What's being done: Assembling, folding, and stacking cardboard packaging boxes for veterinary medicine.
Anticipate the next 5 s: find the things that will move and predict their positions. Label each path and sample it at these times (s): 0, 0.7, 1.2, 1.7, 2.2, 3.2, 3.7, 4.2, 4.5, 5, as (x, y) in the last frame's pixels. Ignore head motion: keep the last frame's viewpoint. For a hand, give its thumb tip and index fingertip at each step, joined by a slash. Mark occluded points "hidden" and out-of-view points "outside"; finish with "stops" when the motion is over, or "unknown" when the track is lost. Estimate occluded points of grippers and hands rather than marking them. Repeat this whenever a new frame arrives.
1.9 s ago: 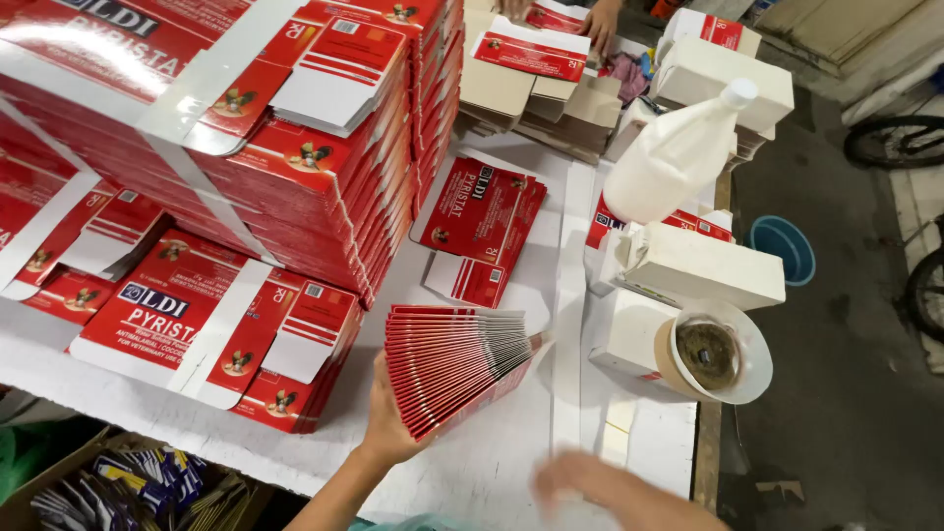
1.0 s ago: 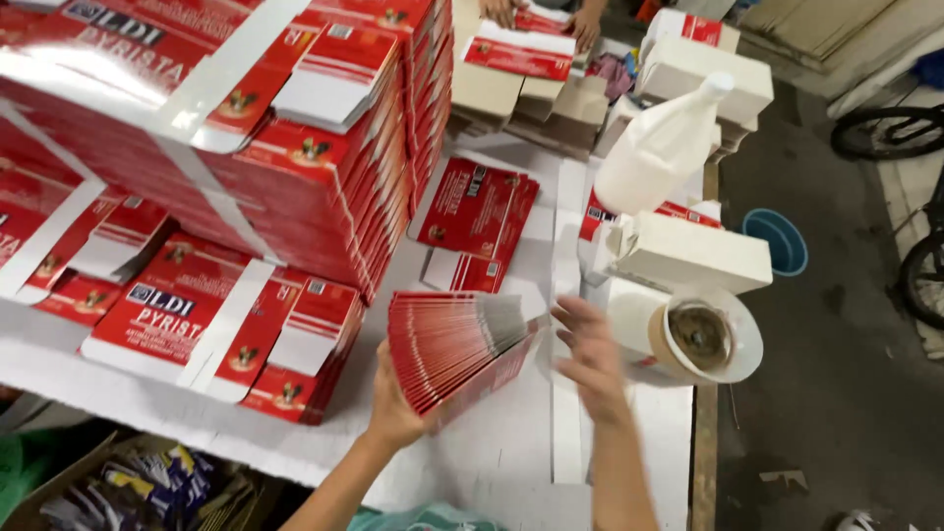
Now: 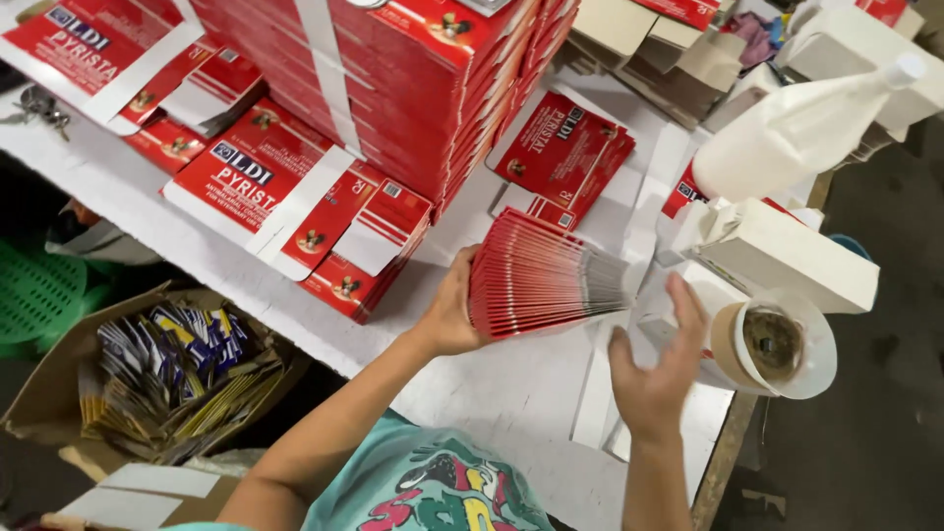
bundle of flat red cartons: (543, 277) (534, 273) (535, 272) (536, 273) (533, 274) (533, 273) (536, 279) (533, 269) (540, 266) (507, 251)
left hand: (516, 330)/(490, 245) (517, 331)/(490, 243) (514, 333)/(494, 245) (515, 328)/(490, 244) (512, 326)/(489, 244) (516, 326)/(494, 248) (516, 332)/(488, 251) (456, 343)/(485, 243) (475, 306)/(485, 233) (482, 290)/(468, 235)
right hand: (605, 334)/(656, 289) (524, 350)/(520, 319) (511, 355)/(512, 310) (505, 358)/(512, 316) (503, 356)/(504, 307) (500, 348)/(503, 294) (523, 354)/(526, 308) (568, 357)/(560, 320) (567, 360)/(564, 325) (603, 360)/(611, 343)

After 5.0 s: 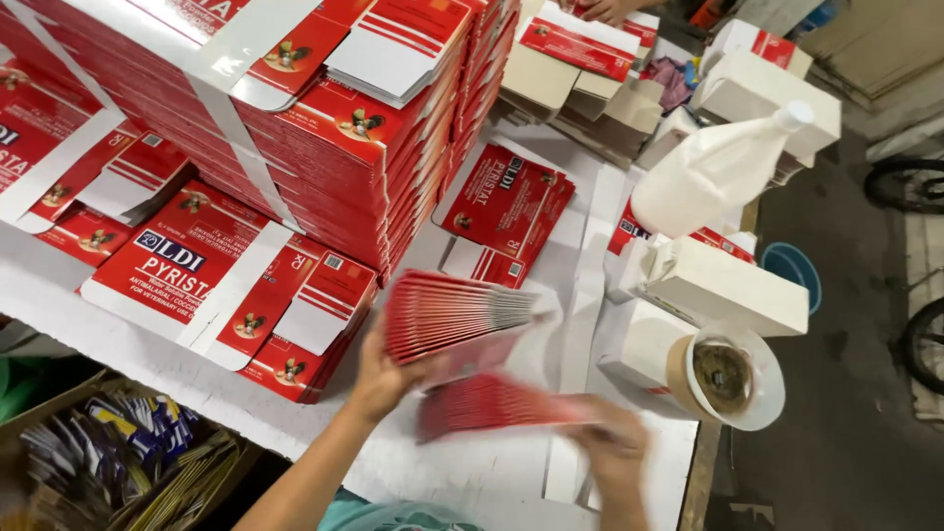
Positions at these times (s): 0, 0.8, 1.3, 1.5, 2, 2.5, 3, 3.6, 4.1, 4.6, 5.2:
bundle of flat red cartons: (457, 322) (423, 361) (396, 391) (484, 381) (512, 357) (503, 346) (499, 350) (496, 348) (492, 348) (488, 358) (499, 396)
small batch of flat red cartons: (501, 409) (521, 190) (490, 215) (475, 211) stops
right hand: (564, 431)/(569, 413) (576, 132)/(604, 114) (535, 254)/(551, 256) (577, 244)/(572, 235) (533, 315)/(503, 284) (515, 314)/(503, 250) (508, 310)/(488, 291) (504, 298)/(478, 289) (493, 316)/(472, 290) (496, 308)/(468, 286) (490, 309)/(465, 260)

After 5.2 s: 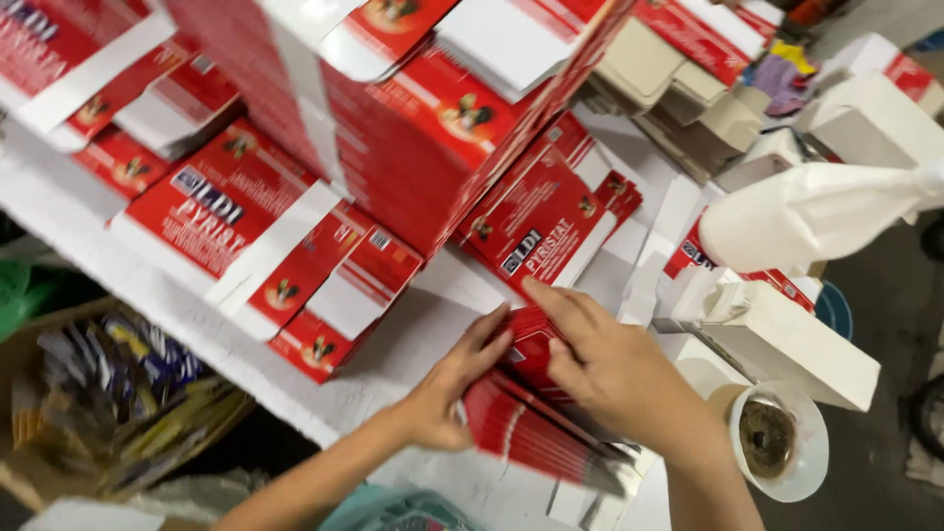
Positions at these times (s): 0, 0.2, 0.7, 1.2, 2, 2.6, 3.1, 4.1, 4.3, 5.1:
bundle of flat red cartons: (531, 431) (522, 453) (469, 449) (438, 430) (433, 423) (478, 377) (473, 388) (470, 364) (472, 362) (450, 390)
small batch of flat red cartons: (538, 351) (534, 340) (726, 335) (591, 209) (557, 195) stops
left hand: (500, 434)/(511, 336) (504, 449)/(511, 363) (452, 419)/(436, 402) (417, 412)/(409, 397) (417, 428)/(411, 386) (428, 405)/(431, 372) (365, 522)/(309, 477) outside outside outside
right hand: (548, 348)/(528, 285) (541, 341)/(538, 280) (848, 328)/(870, 291) (592, 292)/(592, 291) (600, 337)/(585, 313) (517, 424)/(526, 398) (501, 401)/(503, 373) (503, 375)/(498, 358) (506, 375)/(504, 357) (492, 397)/(491, 374)

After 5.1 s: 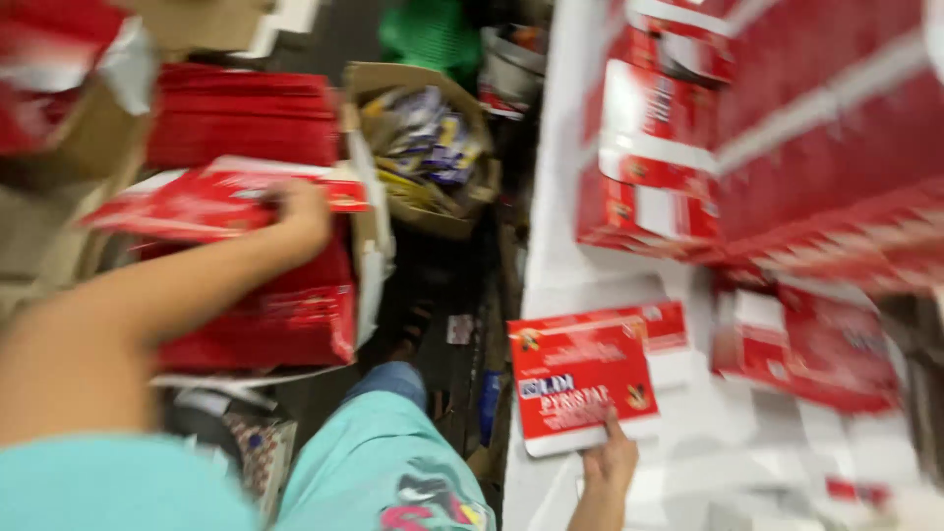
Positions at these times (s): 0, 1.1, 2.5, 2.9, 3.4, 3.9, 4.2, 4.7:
bundle of flat red cartons: (587, 376) (622, 389) (591, 364) (594, 397) (613, 406) (639, 383) (660, 389) (680, 370)
a few flat red cartons: (207, 204) (684, 384) (664, 441) hidden hidden hidden hidden hidden
left hand: (298, 211)/(291, 202) (690, 349)/(698, 338) (549, 393)/(578, 385) (619, 374)/(606, 326) (641, 378)/(647, 340) (615, 388)/(628, 372) (625, 383)/(645, 341) (636, 384)/(651, 352)
right hand: (614, 411)/(620, 402) (641, 437)/(642, 410) (589, 477)/(583, 458) (589, 465)/(629, 464) (616, 463)/(657, 469) (645, 439)/(692, 438) (668, 455)/(730, 450) (671, 407)/(704, 374)

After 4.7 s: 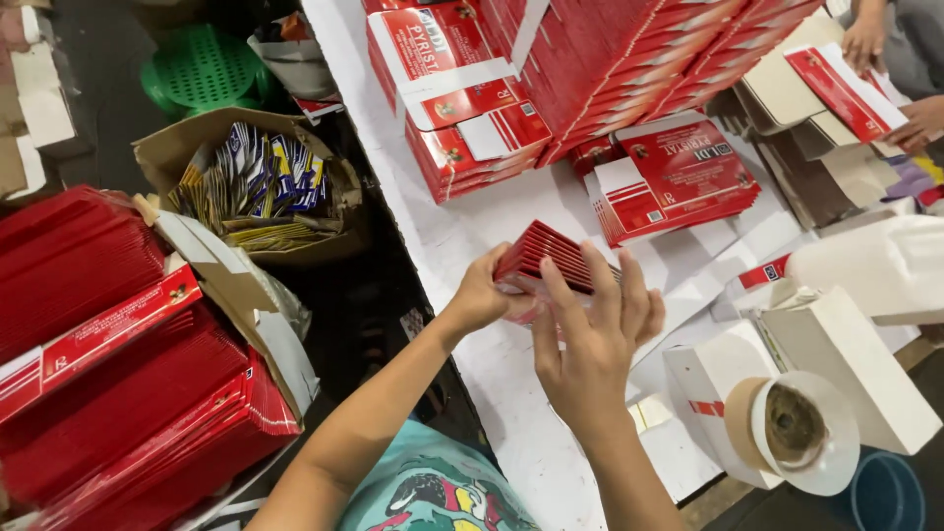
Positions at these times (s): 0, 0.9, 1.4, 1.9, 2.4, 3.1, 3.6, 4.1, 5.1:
bundle of flat red cartons: (549, 268) (541, 266) (545, 271) (553, 273) (574, 278) (558, 298) (897, 151) (665, 134) (670, 170)
left hand: (535, 299)/(534, 265) (540, 301)/(536, 257) (537, 298)/(537, 259) (534, 302)/(538, 261) (537, 306)/(538, 258) (510, 308)/(509, 288) (656, 223)/(648, 144) (449, 321)/(453, 306) (256, 335)/(236, 318)
right hand: (541, 307)/(544, 265) (531, 307)/(529, 294) (526, 308)/(527, 295) (521, 307)/(529, 298) (520, 297)/(535, 275) (605, 358)/(660, 339) (807, 267)/(797, 225) (666, 183)/(661, 185) (548, 304)/(550, 292)

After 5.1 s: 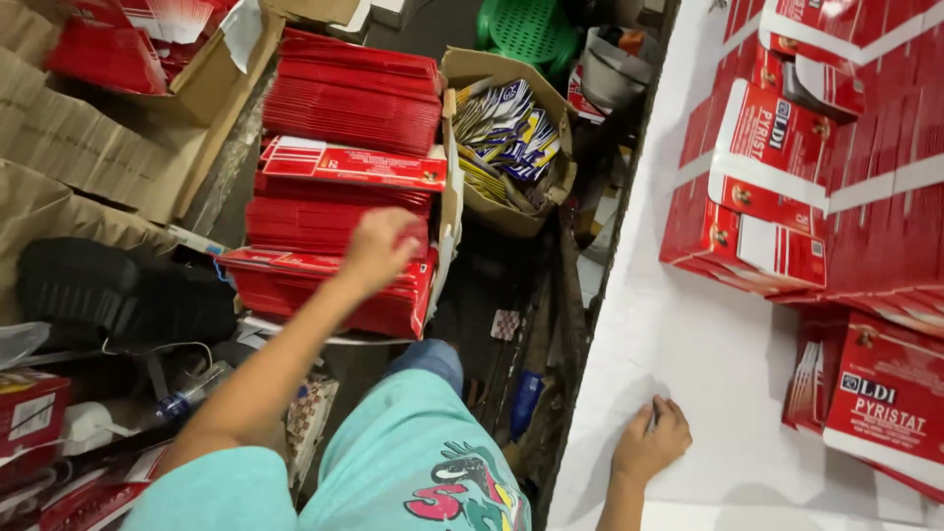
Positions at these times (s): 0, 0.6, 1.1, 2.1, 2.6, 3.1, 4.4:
thick bundle of flat red cartons: (357, 96) (363, 127) (314, 146) (319, 137) (342, 141) hidden outside
left hand: (416, 243)/(414, 220) (381, 134)/(383, 76) (358, 119)/(371, 99) (306, 125)/(323, 97) (335, 106)/(354, 73) unknown
right hand: (647, 408)/(657, 400) (649, 424)/(664, 424) (616, 424)/(634, 419) (615, 413)/(632, 410) (617, 416)/(634, 413) (611, 400)/(644, 385) outside

